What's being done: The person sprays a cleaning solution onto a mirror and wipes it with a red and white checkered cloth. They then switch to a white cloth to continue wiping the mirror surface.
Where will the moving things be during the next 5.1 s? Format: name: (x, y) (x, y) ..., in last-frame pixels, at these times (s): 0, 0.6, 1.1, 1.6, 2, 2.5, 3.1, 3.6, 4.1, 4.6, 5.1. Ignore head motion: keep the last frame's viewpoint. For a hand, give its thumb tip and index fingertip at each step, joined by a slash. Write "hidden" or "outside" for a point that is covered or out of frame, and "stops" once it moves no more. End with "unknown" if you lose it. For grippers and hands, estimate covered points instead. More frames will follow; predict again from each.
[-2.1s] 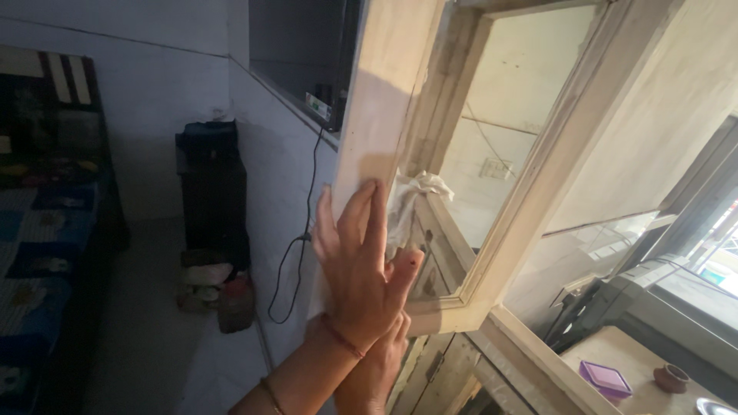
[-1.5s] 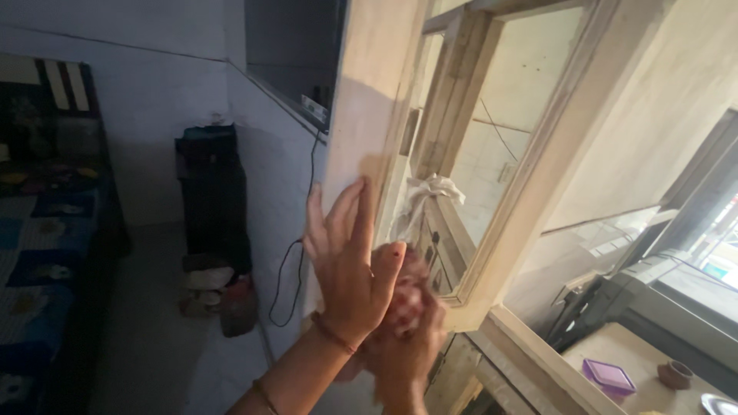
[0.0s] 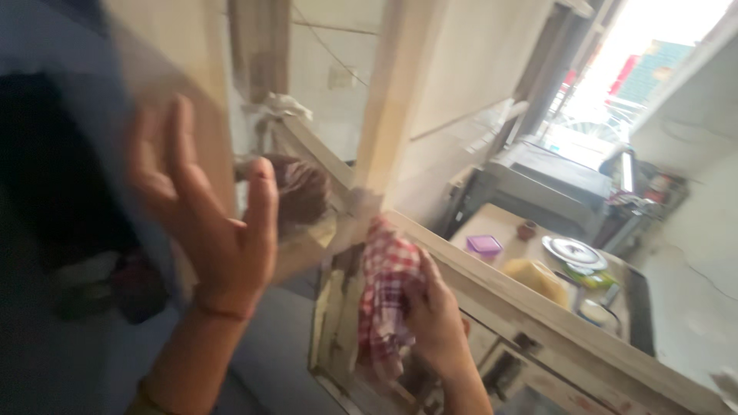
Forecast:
red and white checkered cloth: (386, 294) (467, 338) (564, 348) (643, 333) (636, 363) (655, 353) (672, 345) (643, 359) (648, 355) (640, 313) (640, 313)
white cloth: hidden outside outside outside outside outside outside outside outside outside (564, 204)
wood-framed mirror door: (288, 115) (295, 138) (444, 195) stops
left hand: (258, 164)/(182, 111) (277, 195)/(210, 140) (566, 312)/(527, 249) (625, 268)/(638, 252) (625, 289)/(646, 264) (659, 318)/(651, 274) (672, 284)/(677, 282) (641, 312)/(637, 295) (645, 313)/(634, 275) (700, 377)/(711, 260) (530, 165)/(539, 142)
right hand: (404, 280)/(410, 248) (490, 309)/(487, 286) (605, 306)/(610, 287) (702, 318)/(716, 299) (705, 337)/(700, 325) (692, 321)/(687, 311) outside (717, 356)/(734, 337) outside outside (521, 299)/(566, 235)

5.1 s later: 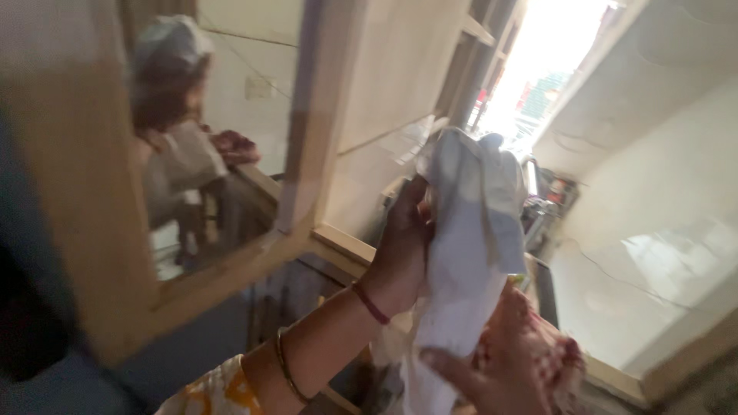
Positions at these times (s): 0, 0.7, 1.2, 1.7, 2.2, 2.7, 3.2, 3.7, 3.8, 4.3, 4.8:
white cloth: (467, 248) (351, 220) (332, 95) (278, 163) (317, 74) (288, 144) (303, 75) (289, 152) (289, 191) (304, 86) (315, 92)
wood-framed mirror door: (208, 133) (208, 133) (204, 2) (211, 2) (221, 33) (215, 31) (239, 29) (243, 10) (246, 6) (250, 9) (240, 3)
left hand: (443, 198)/(454, 173) (345, 232)/(350, 172) (211, 137)/(124, 40) (234, 159)/(117, 70) (226, 168)/(118, 86) (231, 161)/(132, 83) (223, 158)/(159, 87) (221, 148)/(140, 72) (221, 149)/(140, 73) (208, 148)/(138, 70) (205, 143)/(127, 63)
right hand: (436, 347)/(482, 273) (361, 225)/(382, 197) (349, 94)/(371, 76) (199, 152)/(217, 122) (325, 83)/(334, 27) (213, 140)/(237, 98) (290, 81)/(290, 75) (233, 155)/(245, 116) (194, 202)/(226, 157) (273, 78)/(289, 28) (291, 80)/(314, 45)

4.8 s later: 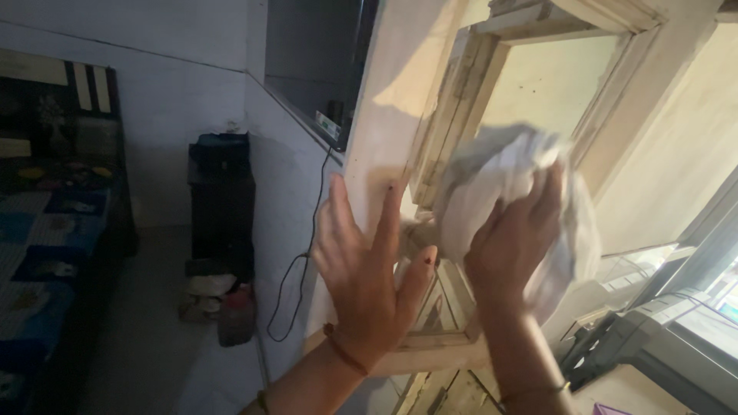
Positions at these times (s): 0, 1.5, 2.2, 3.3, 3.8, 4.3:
white cloth: (521, 207) (505, 172) (492, 173) (507, 254) (511, 224) (477, 227)
wood-framed mirror door: (502, 173) (496, 178) (502, 172) (506, 179) (506, 183) (501, 193)
left hand: (427, 252)/(392, 186) (428, 260)/(394, 196) (425, 259)/(390, 192) (430, 258)/(394, 189) (435, 264)/(405, 197) (429, 273)/(382, 199)
right hand: (501, 196)/(533, 169) (447, 173)/(457, 135) (456, 155)/(460, 127) (468, 241)/(506, 214) (494, 223)/(526, 186) (419, 219)/(434, 191)

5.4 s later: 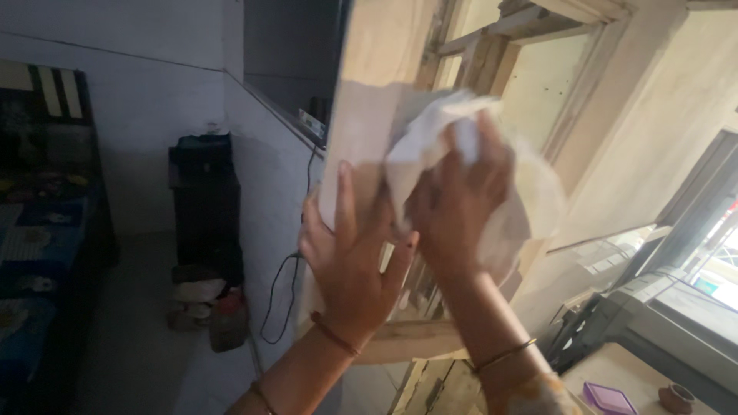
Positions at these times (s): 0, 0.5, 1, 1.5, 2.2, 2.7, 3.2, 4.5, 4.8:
white cloth: (479, 179) (467, 254) (481, 148) (453, 289) (471, 166) (457, 200) (536, 92) (479, 172) (474, 72)
wood-framed mirror door: (484, 161) (465, 159) (461, 159) (461, 154) (476, 154) (481, 156) (469, 160) (467, 154) (465, 153)
left hand: (408, 236)/(384, 183) (402, 233)/(379, 185) (398, 232)/(364, 179) (399, 234)/(361, 176) (400, 233)/(364, 174) (398, 237)/(365, 177) (396, 237)/(363, 175) (394, 240)/(358, 176) (389, 241)/(356, 175)
right hand: (430, 174)/(450, 132) (415, 260)/(419, 227) (442, 124)/(471, 87) (394, 300)/(389, 267) (415, 159)/(439, 116) (384, 201)/(401, 165) (491, 89)/(531, 31) (456, 167)/(488, 123) (424, 53)/outside

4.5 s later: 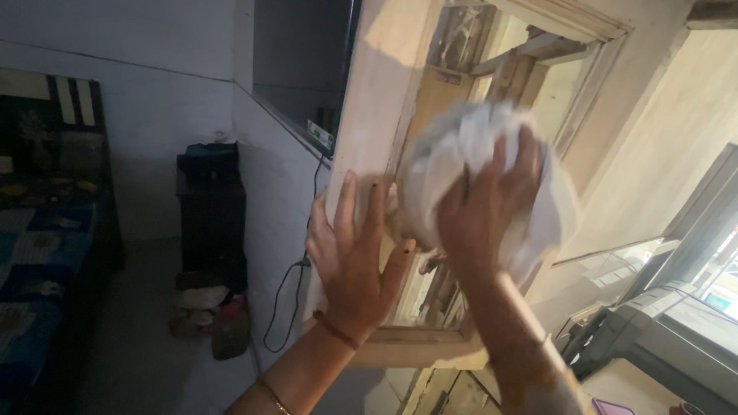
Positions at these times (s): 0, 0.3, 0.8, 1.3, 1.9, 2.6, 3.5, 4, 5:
white cloth: (490, 184) (486, 93) (451, 224) (448, 290) (522, 185) (470, 280) (442, 338) (453, 316) (443, 321)
wood-framed mirror door: (479, 167) (476, 166) (477, 173) (484, 178) (476, 178) (467, 177) (443, 221) (447, 222) (472, 197)
left hand: (408, 244)/(377, 185) (404, 245)/(375, 184) (397, 246)/(366, 184) (405, 249)/(378, 187) (402, 250)/(379, 188) (410, 249)/(383, 191) (413, 254)/(394, 202) (420, 291)/(400, 239) (393, 283)/(402, 245)
right hand: (468, 180)/(499, 140) (440, 75)/(464, 19) (375, 217)/(391, 190) (364, 283)/(373, 255) (494, 171)/(518, 135) (423, 256)/(460, 233) (420, 337)/(432, 309) (422, 291)/(461, 284) (425, 307)/(443, 281)

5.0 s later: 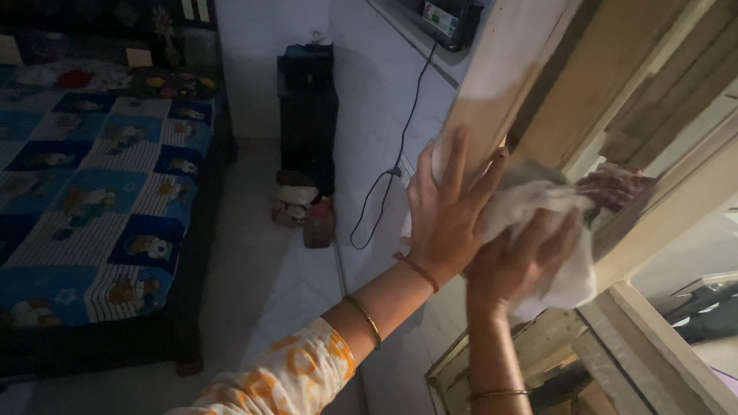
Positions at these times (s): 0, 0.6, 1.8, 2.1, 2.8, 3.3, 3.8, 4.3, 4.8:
white cloth: (542, 240) (543, 247) (555, 233) (534, 239) (564, 237) (550, 239) (589, 230) (555, 236) (559, 238)
wood-framed mirror door: (605, 92) (609, 100) (591, 119) (602, 111) (601, 104) (612, 90) (594, 87) (578, 82) (588, 72)
left hand: (489, 198)/(504, 156) (468, 202)/(501, 163) (462, 196)/(497, 157) (478, 199)/(500, 157) (460, 199)/(496, 158) (494, 224)/(500, 171) (549, 247)/(546, 177) (464, 154)/(396, 112) (436, 164)/(409, 149)
right hand: (520, 225)/(546, 198) (547, 250)/(563, 213) (552, 231)/(583, 207) (505, 232)/(518, 199) (561, 235)/(593, 210) (528, 240)/(553, 204) (533, 219)/(553, 191) (537, 238)/(553, 199) (529, 230)/(541, 197)

